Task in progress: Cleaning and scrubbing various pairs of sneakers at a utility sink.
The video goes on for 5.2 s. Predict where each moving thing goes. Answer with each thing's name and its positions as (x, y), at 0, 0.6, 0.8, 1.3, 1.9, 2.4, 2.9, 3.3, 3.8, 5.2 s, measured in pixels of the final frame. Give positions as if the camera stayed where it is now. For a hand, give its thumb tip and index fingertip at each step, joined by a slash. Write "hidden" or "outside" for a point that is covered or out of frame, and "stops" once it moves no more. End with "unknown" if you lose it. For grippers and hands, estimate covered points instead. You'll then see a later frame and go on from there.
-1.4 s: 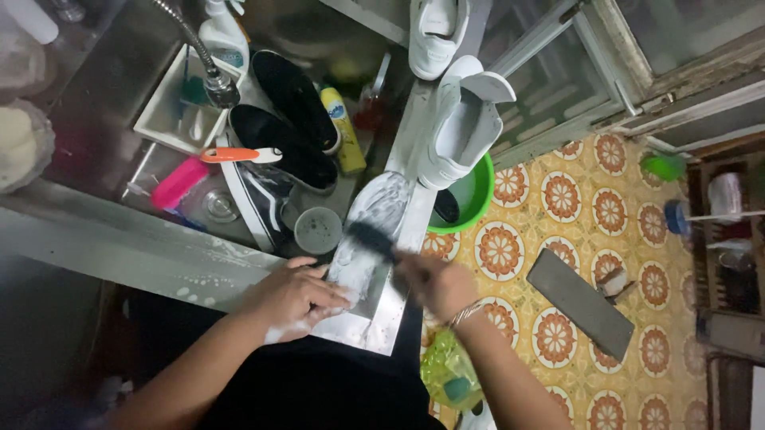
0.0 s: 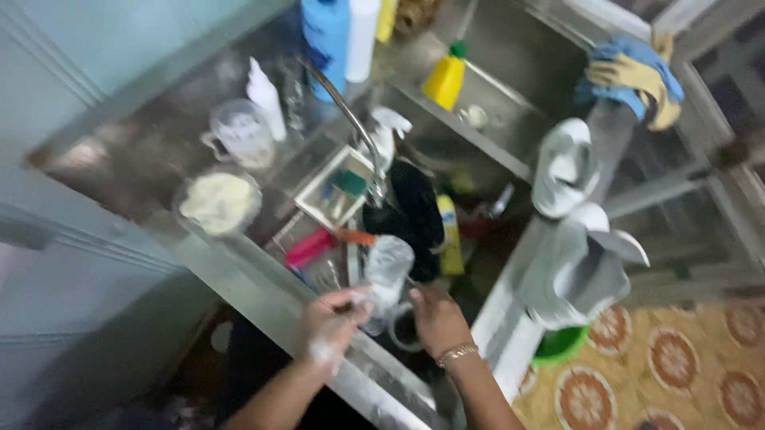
black insole with pale underside: (385, 281) (424, 273) (417, 277) (420, 270) (402, 272) (394, 282) (399, 264) (409, 242) (412, 254) (448, 247)
chrome faucet handle: (293, 102) (293, 102) (296, 108) (308, 143) stops
left hand: (370, 306)/(370, 289) (330, 173)/(332, 143) (333, 135)/(324, 118) (361, 210)/(372, 219) (338, 196)/(365, 208) (382, 197)/(387, 217) (388, 197)/(394, 217) (385, 196)/(391, 216) (384, 200)/(389, 218) (374, 278)/(356, 254)
right hand: (405, 302)/(409, 303) (425, 262)/(438, 244) (418, 265)/(431, 251) (422, 260)/(440, 242) (409, 260)/(412, 244) (394, 269)/(394, 244) (408, 245)/(404, 229) (423, 232)/(416, 222) (428, 236)/(423, 224) (433, 232)/(443, 232)

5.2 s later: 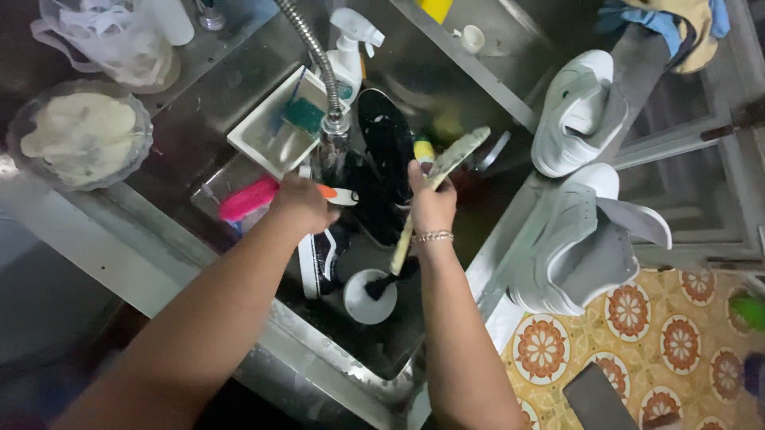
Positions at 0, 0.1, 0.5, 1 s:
black insole with pale underside: (430, 185) (421, 184) (427, 158) (448, 194)
black sneaker with white stripe: (320, 257) (319, 262) (323, 262) (323, 241)
left hand: (338, 217)/(317, 186) (333, 243)/(317, 208) (344, 257)/(314, 194) (310, 216)/(297, 198)
right hand: (413, 167)/(426, 166) (404, 166)/(429, 168) (382, 179)/(432, 146) (381, 180)/(402, 157)

